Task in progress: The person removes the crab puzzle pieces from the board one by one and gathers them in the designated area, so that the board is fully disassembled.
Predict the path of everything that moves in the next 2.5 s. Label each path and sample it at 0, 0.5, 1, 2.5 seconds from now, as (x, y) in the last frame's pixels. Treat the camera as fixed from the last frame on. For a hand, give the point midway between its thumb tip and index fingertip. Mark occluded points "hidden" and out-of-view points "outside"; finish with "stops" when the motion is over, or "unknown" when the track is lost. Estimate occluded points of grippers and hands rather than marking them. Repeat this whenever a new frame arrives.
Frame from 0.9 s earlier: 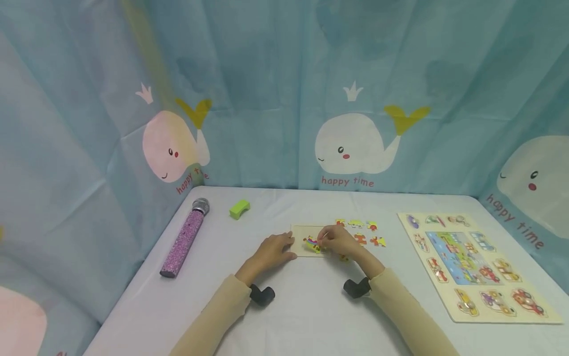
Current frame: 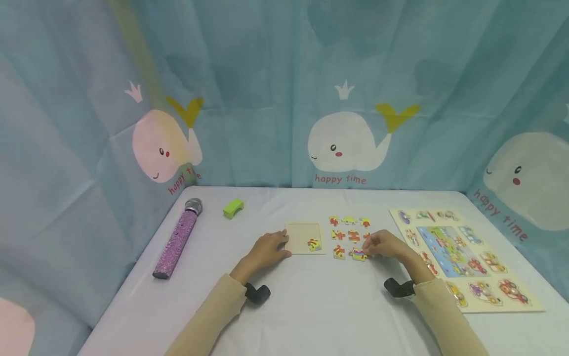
yellow and red crab puzzle corner piece: (314, 244) (314, 244) (313, 243) (334, 239)
right hand: (361, 254) (345, 248) (306, 244) (330, 235)

